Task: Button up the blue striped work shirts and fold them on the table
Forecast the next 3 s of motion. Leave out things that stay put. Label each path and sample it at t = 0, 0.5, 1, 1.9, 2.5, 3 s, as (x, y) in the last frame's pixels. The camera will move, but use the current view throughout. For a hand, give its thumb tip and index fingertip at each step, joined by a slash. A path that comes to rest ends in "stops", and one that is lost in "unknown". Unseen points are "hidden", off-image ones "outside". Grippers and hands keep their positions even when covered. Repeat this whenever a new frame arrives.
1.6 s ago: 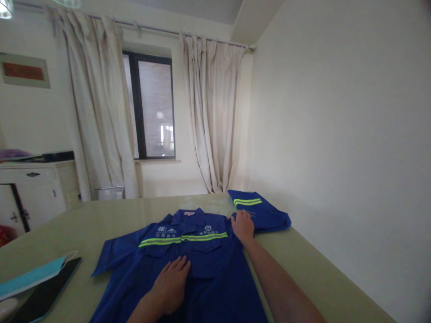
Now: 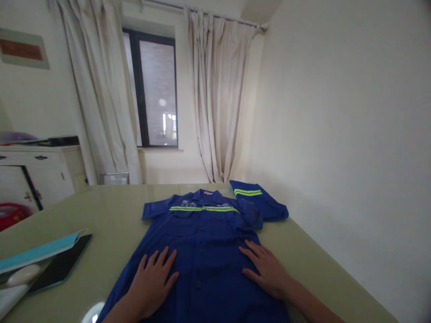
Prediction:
right hand: (241, 268)/(239, 248) (201, 246)/(204, 231) (197, 226)/(199, 217) (199, 226)/(201, 216) (230, 208)/(232, 204) unknown

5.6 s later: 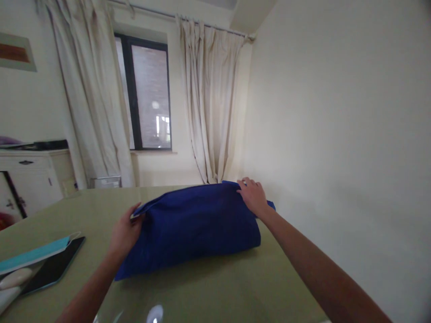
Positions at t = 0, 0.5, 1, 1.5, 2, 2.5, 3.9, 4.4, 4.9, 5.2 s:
blue work shirt with yellow stripes: (195, 228) (195, 231) (190, 267) (188, 263) (186, 266) (187, 253) (184, 258) (216, 241) (208, 249) (205, 255)
left hand: (143, 215)/(141, 208) (138, 267)/(137, 261) (139, 245)/(135, 245) (138, 264)/(141, 246) (179, 263)/(180, 243) (181, 237)/(180, 225) (134, 250)/(137, 254) (213, 277)/(219, 239) (171, 271)/(186, 246) (170, 267)/(177, 240)
right hand: (238, 189)/(239, 187) (248, 241)/(247, 233) (234, 229)/(234, 219) (221, 235)/(221, 223) (190, 257)/(193, 235) (193, 239)/(199, 224) (193, 274)/(192, 252) unknown

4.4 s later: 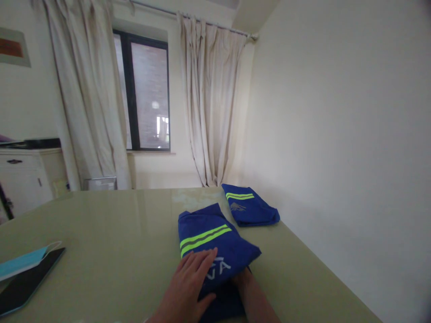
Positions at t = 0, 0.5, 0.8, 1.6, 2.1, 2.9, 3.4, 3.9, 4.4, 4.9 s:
blue work shirt with yellow stripes: (214, 253) (204, 262) (202, 268) (201, 272) (191, 284) (242, 205) (243, 201) stops
left hand: (210, 298)/(218, 251) (162, 288)/(180, 257) (162, 282)/(171, 251) unknown

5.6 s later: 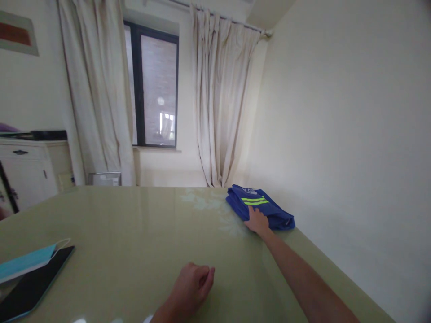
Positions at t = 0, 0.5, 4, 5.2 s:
blue work shirt with yellow stripes: (256, 205) (253, 198) (200, 270) (193, 263)
left hand: (214, 269)/(203, 288) (211, 258)/(203, 274) (186, 257)/(183, 242) (184, 242)/(182, 241)
right hand: (245, 219)/(248, 208) (256, 180)/(251, 182) unknown

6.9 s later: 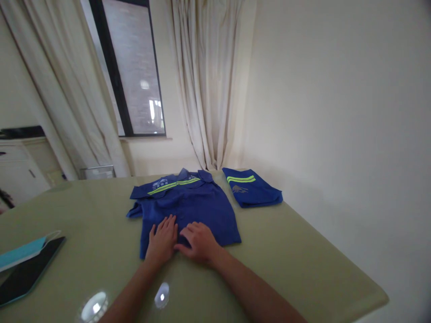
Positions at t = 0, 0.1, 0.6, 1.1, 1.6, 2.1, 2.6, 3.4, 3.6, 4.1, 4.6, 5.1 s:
blue work shirt with yellow stripes: (187, 210) (187, 210) (186, 209) (186, 210) (185, 210) (185, 210) (185, 222) (185, 223) (185, 223) (184, 225) (184, 227) (184, 231)
left hand: (172, 230)/(177, 219) (165, 229)/(175, 220) (176, 233)/(176, 237) (182, 226)/(181, 228) (184, 227)/(184, 228) (182, 230)/(186, 230) (185, 239)/(187, 246) (177, 232)/(184, 231) (176, 228)/(180, 227) (182, 225)/(181, 220) (184, 228)/(183, 216) (183, 227)/(177, 219)
right hand: (177, 241)/(183, 232) (176, 251)/(184, 236) (187, 238)/(188, 238) (187, 233)/(185, 236) (186, 233)/(187, 237) (186, 235)/(188, 238) (189, 236)/(185, 233) (185, 238)/(185, 238) (186, 232)/(187, 234) (184, 232)/(185, 236) (180, 237)/(187, 218) (188, 230)/(185, 221)

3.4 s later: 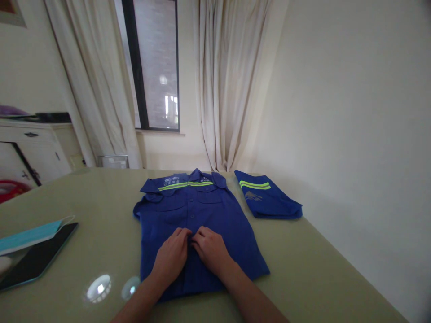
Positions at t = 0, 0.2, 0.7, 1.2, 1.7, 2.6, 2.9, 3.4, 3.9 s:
blue work shirt with yellow stripes: (193, 226) (193, 226) (193, 229) (193, 231) (192, 235) (193, 241) stops
left hand: (185, 236)/(192, 235) (185, 231)/(188, 230) (192, 229)/(190, 224) (194, 234)/(193, 220) (191, 232)/(185, 221) (189, 233)/(192, 235) (191, 232)/(197, 234) (191, 233)/(198, 226) (191, 224)/(194, 220)
right hand: (193, 244)/(193, 243) (194, 237)/(195, 239) (193, 237)/(193, 241) (189, 242)/(197, 222) (196, 235)/(194, 224) (195, 235)/(193, 236) (197, 234)/(195, 235) (195, 231)/(197, 231) (194, 224)/(194, 226)

